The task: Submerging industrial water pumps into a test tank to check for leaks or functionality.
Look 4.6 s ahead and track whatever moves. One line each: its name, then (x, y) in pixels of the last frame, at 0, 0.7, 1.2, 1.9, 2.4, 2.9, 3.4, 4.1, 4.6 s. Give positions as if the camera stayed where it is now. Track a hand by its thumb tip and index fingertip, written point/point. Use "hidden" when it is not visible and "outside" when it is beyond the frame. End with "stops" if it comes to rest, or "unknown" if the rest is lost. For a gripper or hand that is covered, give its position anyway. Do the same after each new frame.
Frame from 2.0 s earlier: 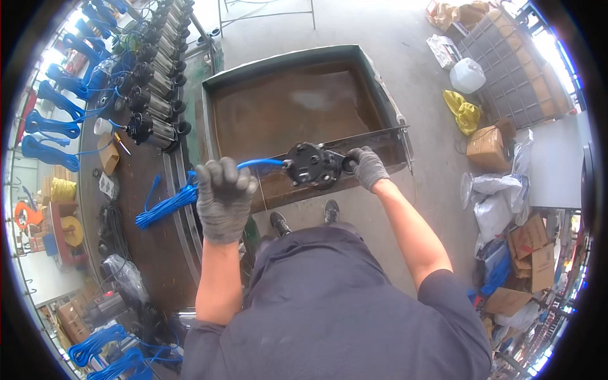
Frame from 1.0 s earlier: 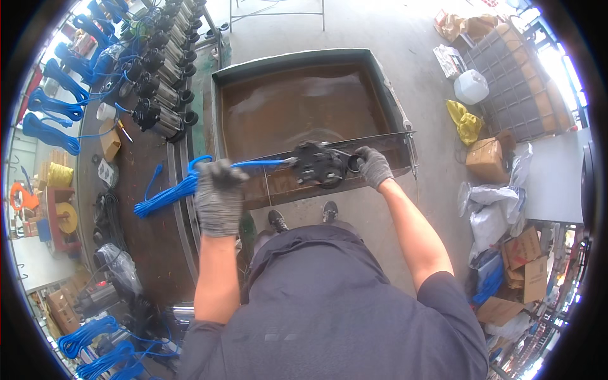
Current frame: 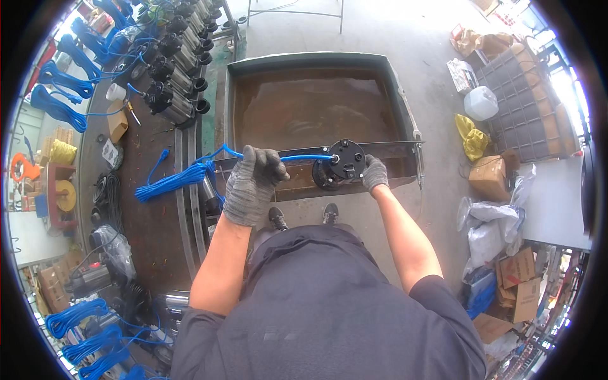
steel and black submersible pump: (340, 165) (302, 172) (302, 173) (296, 174) (179, 252) (170, 275) stops
coiled blue power cable: (173, 181) (173, 181) (169, 183) (136, 224) (89, 333) (106, 328) (91, 323) (52, 308) (51, 313)
left hand: (246, 148)/(263, 162) (203, 185)/(214, 191) (185, 171)/(184, 184) (165, 221)/(164, 210) (127, 349)/(102, 317) (148, 306)/(130, 306) (139, 293)/(135, 292) (73, 284)/(67, 282) (71, 290)/(64, 286)
right hand: (360, 164)/(361, 160) (332, 159)/(334, 155) (333, 154)/(332, 149) (328, 166)/(322, 161) (198, 245)/(198, 247) (194, 281)/(193, 277) (246, 186)/(245, 186) (271, 179)/(265, 180) (274, 187)/(270, 185)

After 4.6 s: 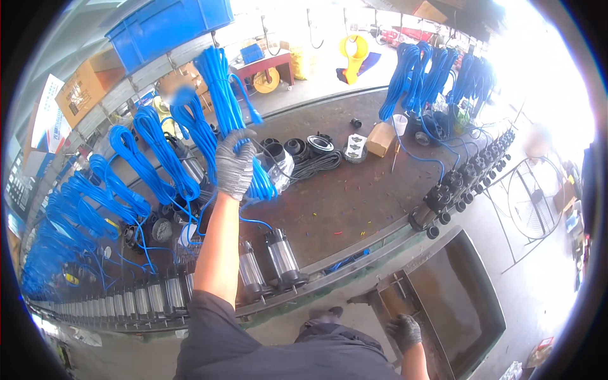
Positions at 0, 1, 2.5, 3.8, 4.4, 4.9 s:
green metal water tank: (447, 302) (447, 302) (447, 318) (467, 281) (463, 312) (463, 316)
left hand: (250, 146)/(255, 136) (252, 154)/(253, 150) (425, 284)/(413, 282) (442, 222)/(432, 219) (470, 290)/(471, 280) (484, 316)/(482, 309)
right hand: (396, 321)/(395, 316) (398, 315)/(393, 311) (455, 354)/(450, 359) (483, 315)/(482, 313) (496, 312)/(494, 309) unknown

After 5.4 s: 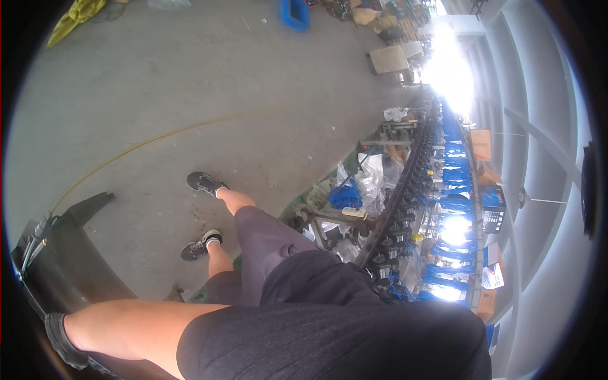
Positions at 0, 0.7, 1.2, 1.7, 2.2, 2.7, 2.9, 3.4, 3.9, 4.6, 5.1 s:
green metal water tank: (67, 275) (99, 335) (101, 343) (95, 348) stops
steel and black submersible pump: outside outside outside outside outside outside (162, 371) (132, 338) (122, 334) (126, 332) (141, 344)
left hand: (50, 318)/(61, 320) outside outside/(254, 375) outside outside outside outside outside outside outside outside
right hand: (81, 369)/(79, 360) (131, 379)/(127, 377) (79, 329)/(76, 322) (139, 354)/(135, 343) (155, 374)/(155, 364) (154, 377)/outside (123, 371)/(123, 370) (108, 358)/(113, 363) (102, 350)/(108, 356) (106, 356)/(110, 362) (119, 373)/(119, 372)

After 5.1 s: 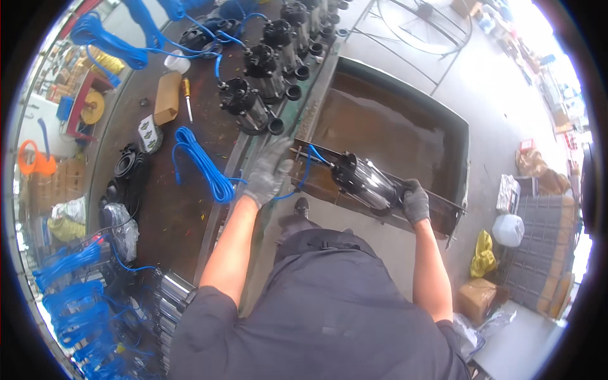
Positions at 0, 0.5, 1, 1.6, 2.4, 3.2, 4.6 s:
steel and black submersible pump: (366, 184) (368, 192) (367, 193) (355, 188) stops
metal air fitting tube: hidden hidden hidden (443, 234) (402, 207) (396, 206) (392, 205)
left hand: (291, 164)/(286, 146) (319, 176)/(313, 173) (340, 192)/(330, 179) (347, 195)/(326, 174) (341, 193)/(321, 170) (345, 193)/(325, 171) (348, 196)/(315, 166)
right hand: (408, 192)/(404, 186) (403, 191)/(404, 188) (405, 193)/(409, 189) (444, 233)/(445, 237) (410, 209)/(407, 206) (410, 202)/(406, 206) (404, 202)/(398, 204)

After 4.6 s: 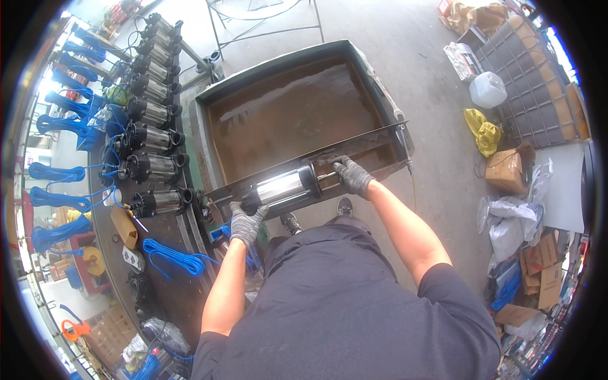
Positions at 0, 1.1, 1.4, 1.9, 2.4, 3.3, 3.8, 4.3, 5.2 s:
air hose with metal nozzle: (408, 160) (408, 160) (408, 160) (408, 160) (408, 160) (409, 152) (396, 129) (353, 173) (351, 172)
right hand: (335, 166)/(334, 170) (335, 169)/(330, 167) (336, 173)/(334, 163) (332, 169)/(332, 173) (333, 173)/(336, 175) (406, 152)/(413, 149) (387, 127)/(393, 125) (350, 163)/(345, 167) (349, 165)/(345, 168)

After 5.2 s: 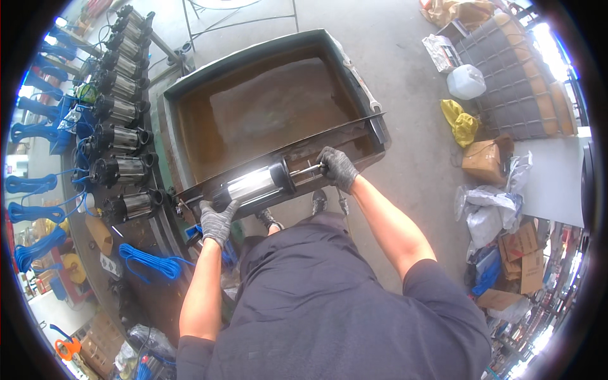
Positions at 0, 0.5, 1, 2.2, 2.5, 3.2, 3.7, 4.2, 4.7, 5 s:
air hose with metal nozzle: (326, 167) (382, 136) (379, 129) (353, 149) stops
metal socket wrench: (192, 199) (192, 199) (192, 199) (196, 204) (204, 209) (210, 205) stops
left hand: (237, 203)/(214, 200) (238, 202)/(215, 200) (235, 203)/(215, 202) (189, 208)/(194, 213) (196, 209)/(199, 215) (208, 209)/(205, 198) (212, 209)/(206, 195) (212, 208)/(208, 197) (214, 214)/(212, 203) (202, 207)/(208, 200)
right hand: (323, 159)/(319, 163) (380, 119)/(381, 114) (371, 113)/(381, 105) (266, 150)/(267, 148) (269, 152)/(270, 152) stops

